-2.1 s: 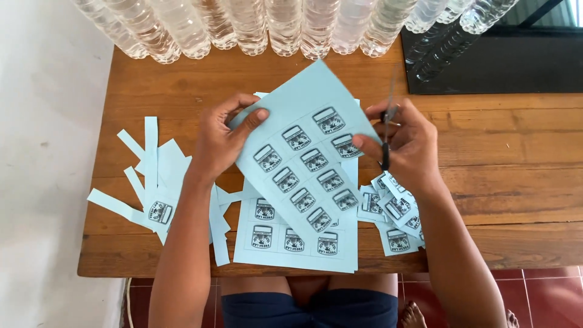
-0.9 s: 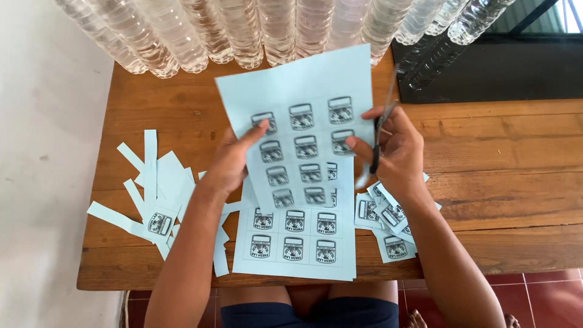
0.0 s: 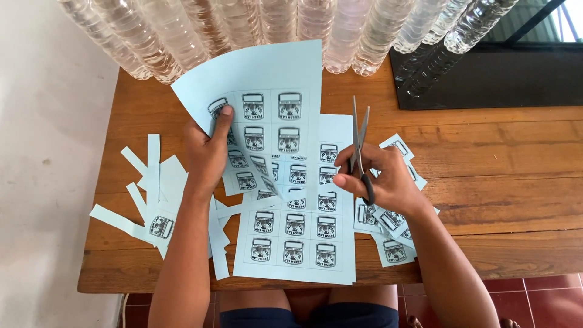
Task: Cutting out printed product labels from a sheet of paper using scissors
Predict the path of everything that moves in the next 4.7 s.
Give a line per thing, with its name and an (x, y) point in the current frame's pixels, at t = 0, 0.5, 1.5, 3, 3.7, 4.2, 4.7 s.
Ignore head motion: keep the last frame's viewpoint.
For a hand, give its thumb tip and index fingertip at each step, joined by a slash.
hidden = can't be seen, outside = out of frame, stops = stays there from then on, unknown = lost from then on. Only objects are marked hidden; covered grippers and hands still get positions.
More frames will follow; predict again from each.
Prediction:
black-handled scissors: (358, 150) (333, 169) (334, 158) (338, 152) stops
light blue printed label sheet: (258, 117) (256, 112) (272, 119) stops
left hand: (232, 97)/(231, 118) (223, 107)/(226, 124) (245, 109)/(244, 121) (246, 108)/(244, 120) (246, 111)/(244, 119) (248, 113)/(245, 114) (249, 114)/(246, 113)
right hand: (334, 180)/(337, 167) (322, 202)/(329, 194) (320, 183)/(326, 176) (321, 178)/(332, 179) stops

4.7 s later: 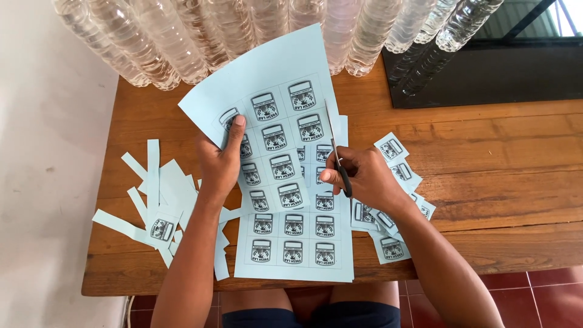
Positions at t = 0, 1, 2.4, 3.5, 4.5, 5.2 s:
black-handled scissors: (334, 148) (335, 148) (340, 147) (342, 146) stops
light blue printed label sheet: (269, 119) (270, 122) (275, 126) (278, 129) (281, 131) (283, 133)
left hand: (243, 116)/(241, 116) (244, 120)/(241, 116) (249, 124)/(248, 123) (252, 128)/(251, 130) (258, 123)/(256, 126) (261, 126)/(257, 131)
right hand: (318, 175)/(328, 177) (319, 176)/(329, 177) (320, 173)/(332, 175) (321, 173)/(335, 176) (322, 170)/(336, 173) (326, 170)/(333, 166)

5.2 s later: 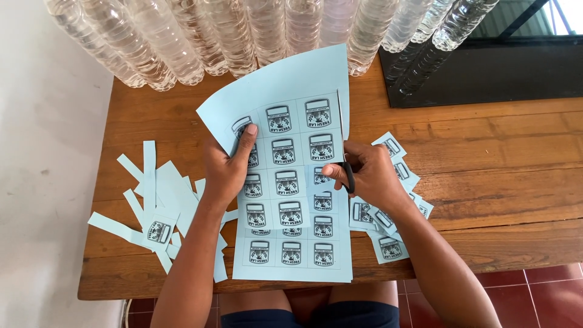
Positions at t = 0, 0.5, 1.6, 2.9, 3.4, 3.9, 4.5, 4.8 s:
black-handled scissors: (343, 144) (345, 143) (352, 137) (352, 135) (353, 135) (356, 136) stops
light blue printed label sheet: (281, 134) (283, 140) (291, 149) (291, 149) (291, 150) (291, 152) (291, 154) (292, 157)
left hand: (258, 127)/(254, 132) (259, 128)/(255, 127) (268, 134)/(267, 137) (268, 133)/(267, 139) (276, 149)/(267, 133) (284, 152)/(273, 139) (283, 154)/(272, 139) (282, 159)/(272, 140)
right hand: (324, 170)/(331, 166) (324, 171)/(334, 171) (332, 159)/(339, 170) (330, 155)/(338, 161) (330, 159)/(339, 166) (337, 160)/(342, 169) stops

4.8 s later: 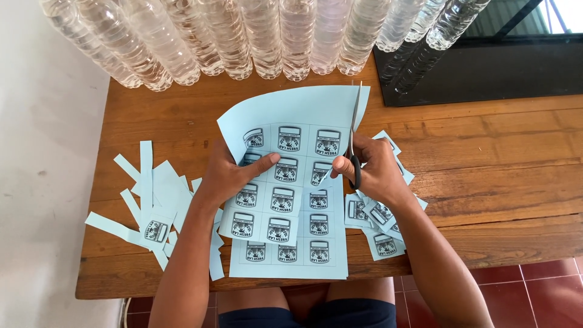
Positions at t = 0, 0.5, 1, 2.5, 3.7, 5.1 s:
black-handled scissors: (352, 137) (352, 135) (353, 133) (341, 149) (292, 197) hidden
light blue printed label sheet: (287, 156) (288, 157) (289, 156) (201, 101) (161, 98) (161, 106)
thin light blue paper strip: hidden hidden hidden (362, 119) (337, 147) hidden
left hand: (277, 158)/(267, 139) (279, 162)/(268, 138) (278, 163)/(269, 139) (209, 106)/(166, 104) (161, 101)/(119, 100) (155, 112)/(104, 109)
right hand: (329, 159)/(338, 166) (330, 155)/(338, 164) (329, 155)/(337, 162) (326, 163)/(340, 137) (300, 195)/(298, 189) (238, 152)/(232, 155)

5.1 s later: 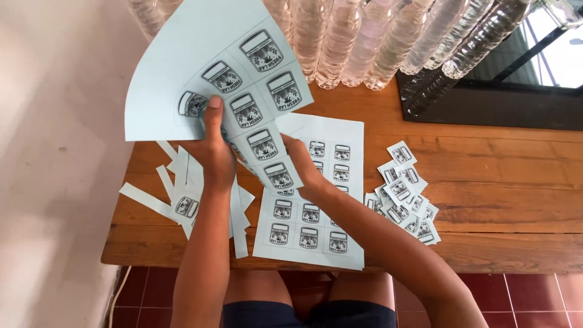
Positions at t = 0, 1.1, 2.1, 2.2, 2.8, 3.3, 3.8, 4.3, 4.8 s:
black-handled scissors: hidden (347, 173) (344, 170) (343, 170) (342, 164) (342, 161) (343, 156) stops
light blue printed label sheet: (228, 87) (316, 118) (311, 125) (311, 125) (312, 119) (313, 116) (314, 115) (316, 119) (322, 122)
left hand: (224, 90)/(179, 82) (316, 129)/(289, 105) (291, 141)/(282, 114) (288, 141)/(281, 116) (307, 135)/(284, 105) (308, 134)/(287, 104) (307, 130)/(289, 103) (311, 131)/(290, 103) (317, 130)/(296, 105)
right hand: (271, 143)/(264, 147) (327, 197)/(334, 185) (330, 192)/(346, 186) (329, 191)/(347, 186) (329, 183)/(345, 184) (329, 181)/(339, 182) (331, 178)/(336, 174) stops

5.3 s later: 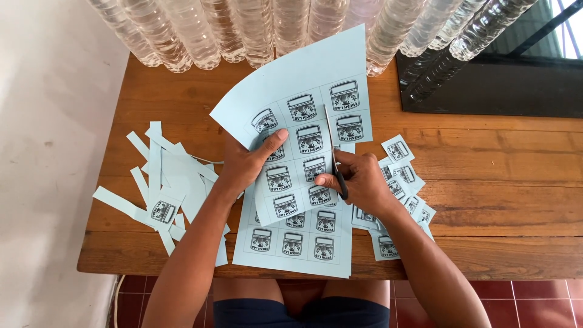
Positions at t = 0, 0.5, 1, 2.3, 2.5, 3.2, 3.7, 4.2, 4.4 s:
black-handled scissors: (333, 153) (334, 153) (334, 152) (338, 150) (339, 149) (340, 148) stops
light blue printed label sheet: (302, 123) (305, 129) (305, 128) (312, 133) (313, 134) (316, 136) stops
left hand: (293, 134)/(271, 101) (293, 137)/(272, 103) (295, 140)/(273, 104) (298, 144)/(284, 114) (301, 147)/(288, 118) (302, 149)/(290, 121) (302, 150)/(291, 122) (303, 156)/(287, 118) (304, 143)/(293, 132)

